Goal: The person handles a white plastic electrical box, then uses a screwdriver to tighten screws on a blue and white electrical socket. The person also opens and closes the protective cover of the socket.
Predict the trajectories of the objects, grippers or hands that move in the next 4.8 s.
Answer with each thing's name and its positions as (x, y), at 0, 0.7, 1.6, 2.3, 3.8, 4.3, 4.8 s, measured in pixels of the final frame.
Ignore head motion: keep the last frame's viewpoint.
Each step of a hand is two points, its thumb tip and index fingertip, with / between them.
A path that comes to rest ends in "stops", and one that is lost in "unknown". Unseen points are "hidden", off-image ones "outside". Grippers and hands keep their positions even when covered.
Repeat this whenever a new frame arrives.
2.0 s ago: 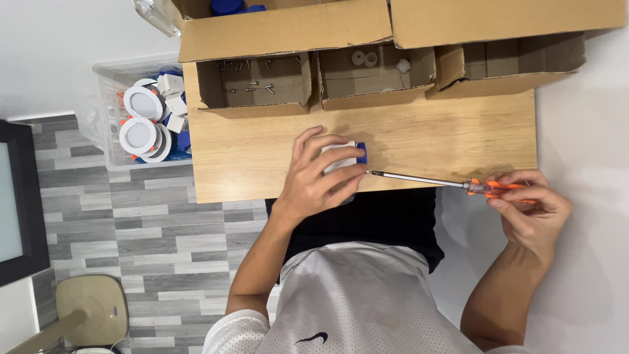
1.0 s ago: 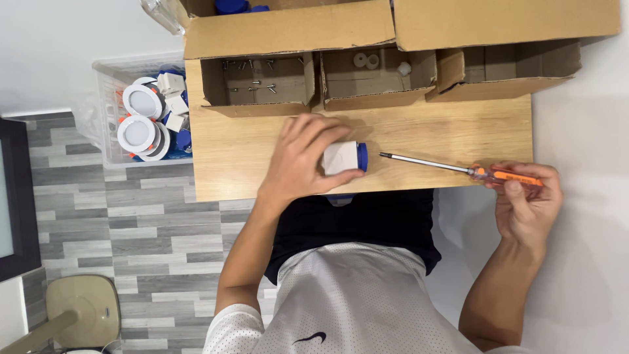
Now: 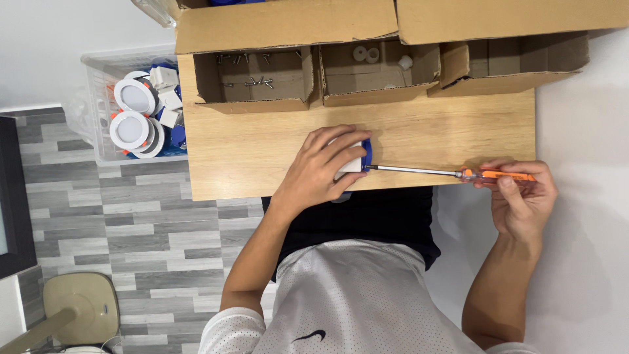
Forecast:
right hand: (503, 176)/(507, 171) (497, 173)/(495, 169) (489, 186)/(478, 166) (472, 190)/(483, 173) (477, 195)/(491, 184) (483, 179)/(480, 173) (491, 176)/(478, 166)

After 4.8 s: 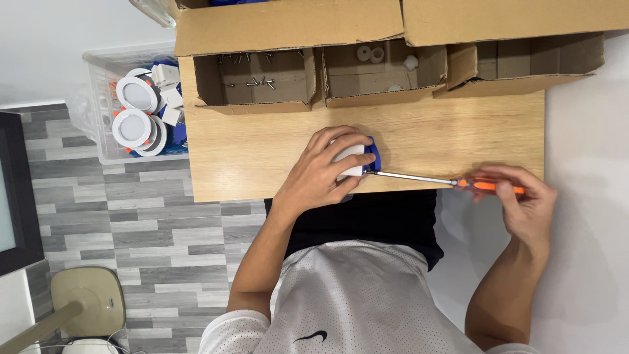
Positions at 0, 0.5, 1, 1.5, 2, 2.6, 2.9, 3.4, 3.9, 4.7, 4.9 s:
orange-handled screwdriver: (449, 182) (450, 178) (451, 181) (451, 183) (452, 178) (452, 179) (450, 180) (453, 184) (460, 184) (458, 158) (448, 153)
small metal screw: hidden hidden hidden hidden (367, 173) (367, 173) (367, 173) (366, 172) (370, 172) (274, 92) hidden
left hand: (362, 170)/(373, 159) (360, 170)/(372, 160) (366, 172)/(372, 160) (360, 173)/(373, 160) (361, 174)/(372, 160) (360, 172)/(372, 162) (361, 172)/(372, 163) (362, 172)/(371, 163) (373, 172)/(373, 161) (266, 80)/(258, 89) (330, 131)/(318, 128)
right hand: (498, 180)/(485, 169) (484, 189)/(494, 178) (487, 188)/(490, 178) (496, 176)/(487, 177) (483, 193)/(496, 177) (485, 192)/(498, 181) (487, 198)/(488, 170) (489, 196)/(498, 188) (495, 202)/(508, 201) (488, 177)/(498, 170) (478, 171)/(489, 155)

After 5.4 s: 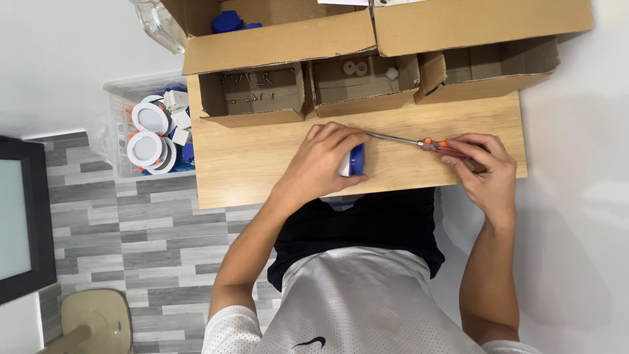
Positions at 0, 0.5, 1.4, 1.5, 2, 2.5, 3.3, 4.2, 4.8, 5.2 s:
orange-handled screwdriver: (421, 144) (417, 144) (415, 145) (415, 145) (415, 145) (415, 145) (420, 147) (446, 135) (421, 41) (375, 43)
blue socket with hinged cover: (357, 159) (345, 159) (350, 176) (353, 178) (359, 182) (335, 166) (287, 178) (179, 70) outside outside
thin black rubber gasket: hidden hidden hidden hidden (372, 176) (385, 170) (460, 77) (460, 77) hidden hidden
left hand: (367, 180)/(367, 140) (366, 181)/(359, 139) (367, 207)/(354, 163) (367, 211)/(355, 165) (368, 213)/(361, 169) (346, 195)/(328, 154) (150, 266)/(241, 130) outside/(197, 19) outside outside
right hand: (444, 155)/(449, 143) (442, 154)/(447, 143) (398, 172)/(404, 158) (388, 172)/(392, 158) (373, 162)/(372, 159) (412, 157)/(412, 164) (422, 135)/(427, 126) (454, 141)/(446, 129) (439, 31)/(425, 51) (413, 16)/(369, 45)

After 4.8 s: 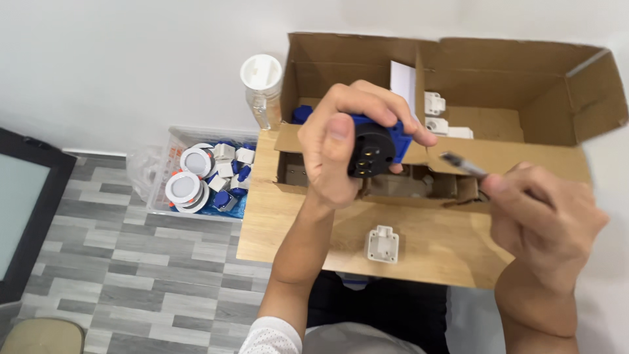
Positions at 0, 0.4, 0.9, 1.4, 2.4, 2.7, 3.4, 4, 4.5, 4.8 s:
orange-handled screwdriver: (486, 178) (449, 169) (456, 163) (437, 166) (454, 163) (434, 156) (448, 157) (431, 174) (421, 165) (423, 158)
blue socket with hinged cover: (376, 145) (379, 134) (389, 129) (379, 127) (388, 128) (387, 116) (377, 122) (387, 134) (384, 123) (386, 112)
left hand: (341, 115)/(389, 122) (349, 111)/(397, 116) (360, 100)/(401, 113) (347, 95)/(397, 111) (357, 97)/(400, 108) (357, 86)/(401, 98) (347, 88)/(389, 105) (357, 96)/(402, 117) (359, 91)/(396, 103) (369, 77)/(399, 99)
right hand: (499, 174)/(489, 186) (479, 159)/(445, 169) (468, 151)/(434, 164) (468, 161)/(431, 163) (495, 155)/(436, 160) (435, 168)/(422, 147) (460, 168)/(445, 149) (464, 172)/(427, 169) (437, 169)/(414, 154) (435, 169)/(415, 143)

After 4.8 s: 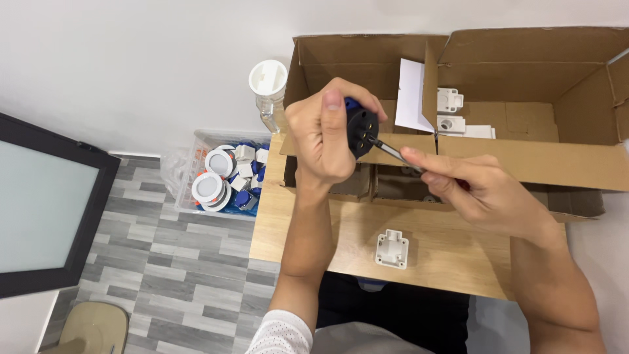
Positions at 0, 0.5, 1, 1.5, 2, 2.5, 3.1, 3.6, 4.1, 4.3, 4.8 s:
orange-handled screwdriver: (418, 167) (433, 174) (427, 172) (407, 164) (502, 123) (539, 118) (520, 119) (523, 134) (520, 177) (509, 182) (500, 189)
blue socket with hinged cover: (360, 128) (350, 137) (359, 138) (356, 122) (339, 86) (390, 80) (418, 90) (435, 85) (465, 118) (465, 120) (463, 123)
left hand: (334, 95)/(377, 113) (308, 109)/(360, 115) (320, 103)/(373, 118) (325, 81)/(370, 105) (310, 82)/(325, 60) (368, 100)/(394, 24) (412, 123)/(414, 58) (415, 89)/(443, 27) (447, 95)/(492, 84) (447, 94)/(490, 86) (446, 97)/(486, 89)
right hand: (432, 178)/(409, 152) (470, 168)/(419, 168) (465, 160)/(406, 169) (418, 174)/(395, 154) (514, 129)/(511, 103) (551, 130)/(549, 103) (528, 124)/(523, 102) (508, 135)/(525, 98) (469, 165)/(505, 106) (447, 173)/(495, 110) (444, 162)/(489, 116)

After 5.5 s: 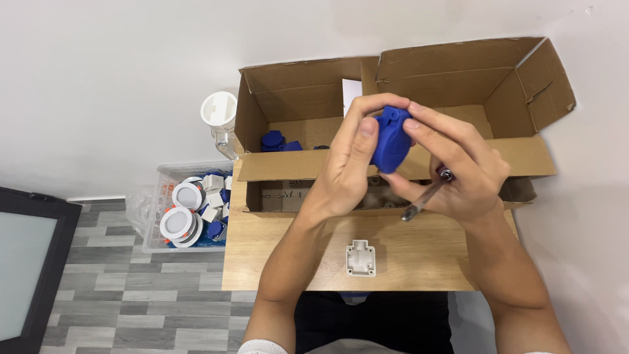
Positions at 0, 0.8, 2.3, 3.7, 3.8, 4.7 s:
orange-handled screwdriver: (431, 190) (519, 138) (513, 143) (502, 159) (500, 160) (492, 166)
blue socket with hinged cover: (391, 140) (384, 151) (383, 152) stops
left hand: (371, 122)/(403, 104) (370, 122)/(410, 130) stops
right hand: (389, 159)/(408, 128) (469, 139)/(457, 169) (465, 149)/(455, 170) (449, 168)/(429, 133) (449, 170)/(429, 132) (436, 177)/(424, 130)

